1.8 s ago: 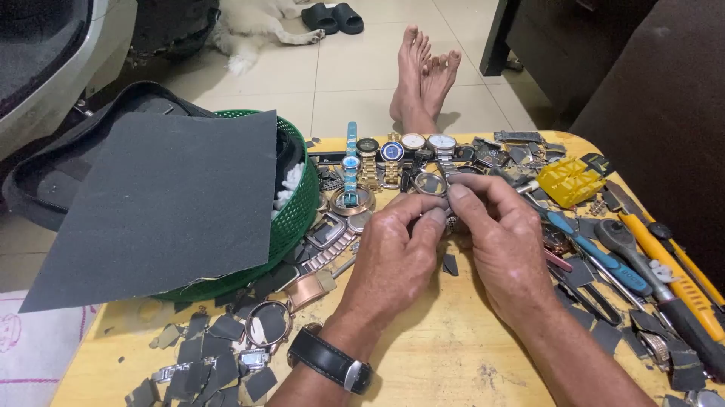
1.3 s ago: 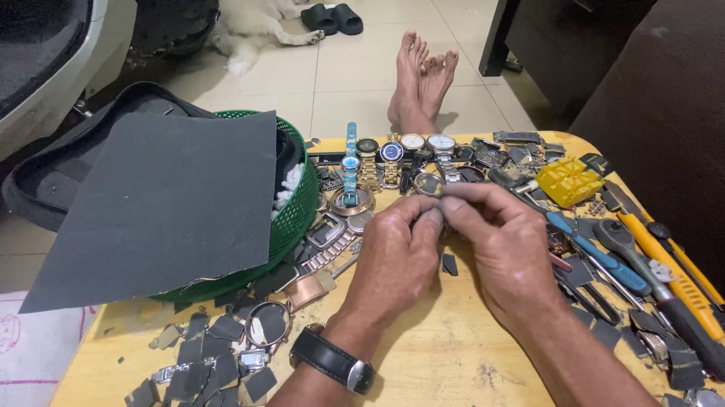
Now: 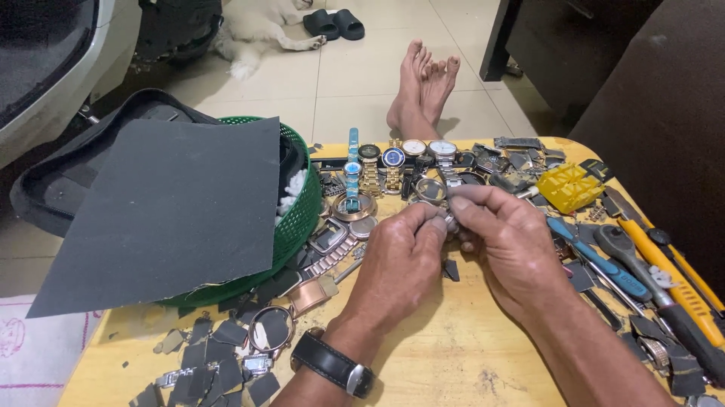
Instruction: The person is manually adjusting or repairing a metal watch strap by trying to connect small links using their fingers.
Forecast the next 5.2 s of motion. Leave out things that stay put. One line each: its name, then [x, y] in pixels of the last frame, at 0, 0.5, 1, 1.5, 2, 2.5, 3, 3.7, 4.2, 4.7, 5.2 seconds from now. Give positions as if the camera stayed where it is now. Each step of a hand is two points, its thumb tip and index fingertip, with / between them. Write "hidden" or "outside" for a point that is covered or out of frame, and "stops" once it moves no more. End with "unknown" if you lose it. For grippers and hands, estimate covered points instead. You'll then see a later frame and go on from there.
right hand: [455, 203]/[451, 193] [459, 200]/[453, 190] [462, 197]/[456, 192] [463, 197]/[460, 211] [466, 194]/[460, 197] [459, 204]/[450, 193] [457, 199]/[445, 188] [452, 197]/[443, 204] [454, 195]/[449, 209] [451, 199]/[444, 203] [464, 191]/[453, 199]

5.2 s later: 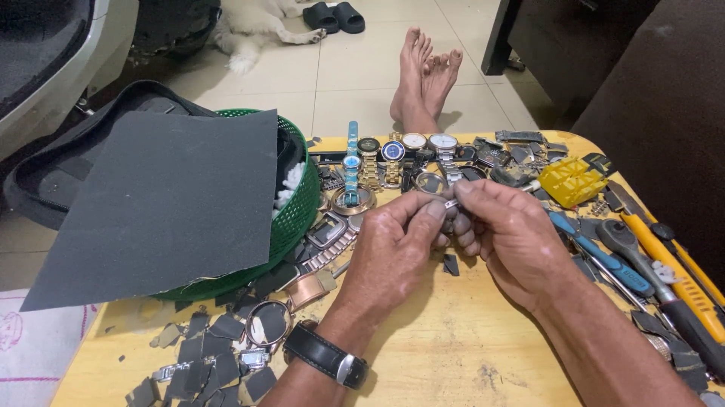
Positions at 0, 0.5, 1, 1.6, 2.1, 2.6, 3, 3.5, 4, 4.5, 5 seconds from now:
left hand: [439, 206]/[457, 213] [438, 207]/[458, 214] [443, 215]/[456, 206] [453, 222]/[466, 219] [445, 221]/[459, 220] [439, 212]/[452, 220] [431, 210]/[451, 222] [423, 211]/[445, 222] [425, 206]/[444, 221] stops
right hand: [465, 186]/[453, 194] [461, 191]/[452, 196] [455, 191]/[447, 181] [463, 193]/[454, 184] [458, 205]/[450, 185] [453, 199]/[447, 180] [474, 180]/[466, 177] [452, 208]/[440, 191] [457, 211]/[442, 196] [458, 214]/[445, 195] [459, 217]/[448, 203]

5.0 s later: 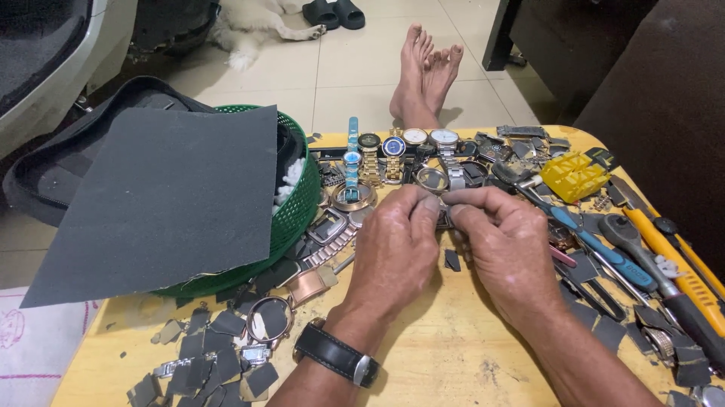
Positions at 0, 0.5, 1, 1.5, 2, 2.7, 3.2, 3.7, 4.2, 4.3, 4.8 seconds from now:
right hand: [459, 213]/[448, 199] [460, 214]/[449, 197] [459, 210]/[448, 195] [453, 214]/[441, 200] [461, 201]/[454, 187] [459, 199]/[455, 188] [468, 189]/[464, 180] [463, 201]/[454, 187] [462, 203]/[454, 190] [460, 206]/[448, 193] [461, 200]/[454, 186]

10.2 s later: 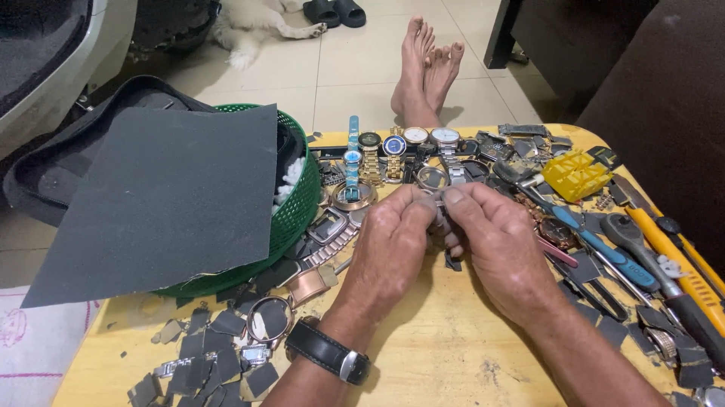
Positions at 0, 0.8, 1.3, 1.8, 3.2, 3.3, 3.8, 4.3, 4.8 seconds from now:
right hand: [452, 194]/[433, 203] [465, 190]/[453, 190] [463, 194]/[453, 183] [459, 201]/[446, 186] [461, 208]/[447, 192] [457, 211]/[443, 195] [464, 203]/[456, 185] [462, 202]/[454, 185] [458, 204]/[452, 189]

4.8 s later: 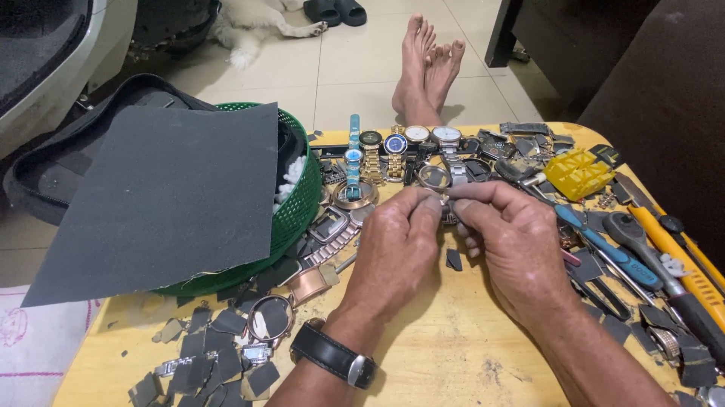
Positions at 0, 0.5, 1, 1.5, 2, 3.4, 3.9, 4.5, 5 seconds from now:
left hand: [423, 208]/[450, 217] [432, 207]/[454, 209] [427, 206]/[452, 209] [430, 201]/[451, 218] [434, 201]/[456, 216] [430, 200]/[452, 216] [432, 202]/[456, 210] [433, 204]/[455, 208] [427, 193]/[448, 209]
right hand: [459, 205]/[452, 189] [461, 200]/[458, 182] [466, 194]/[458, 182] stops

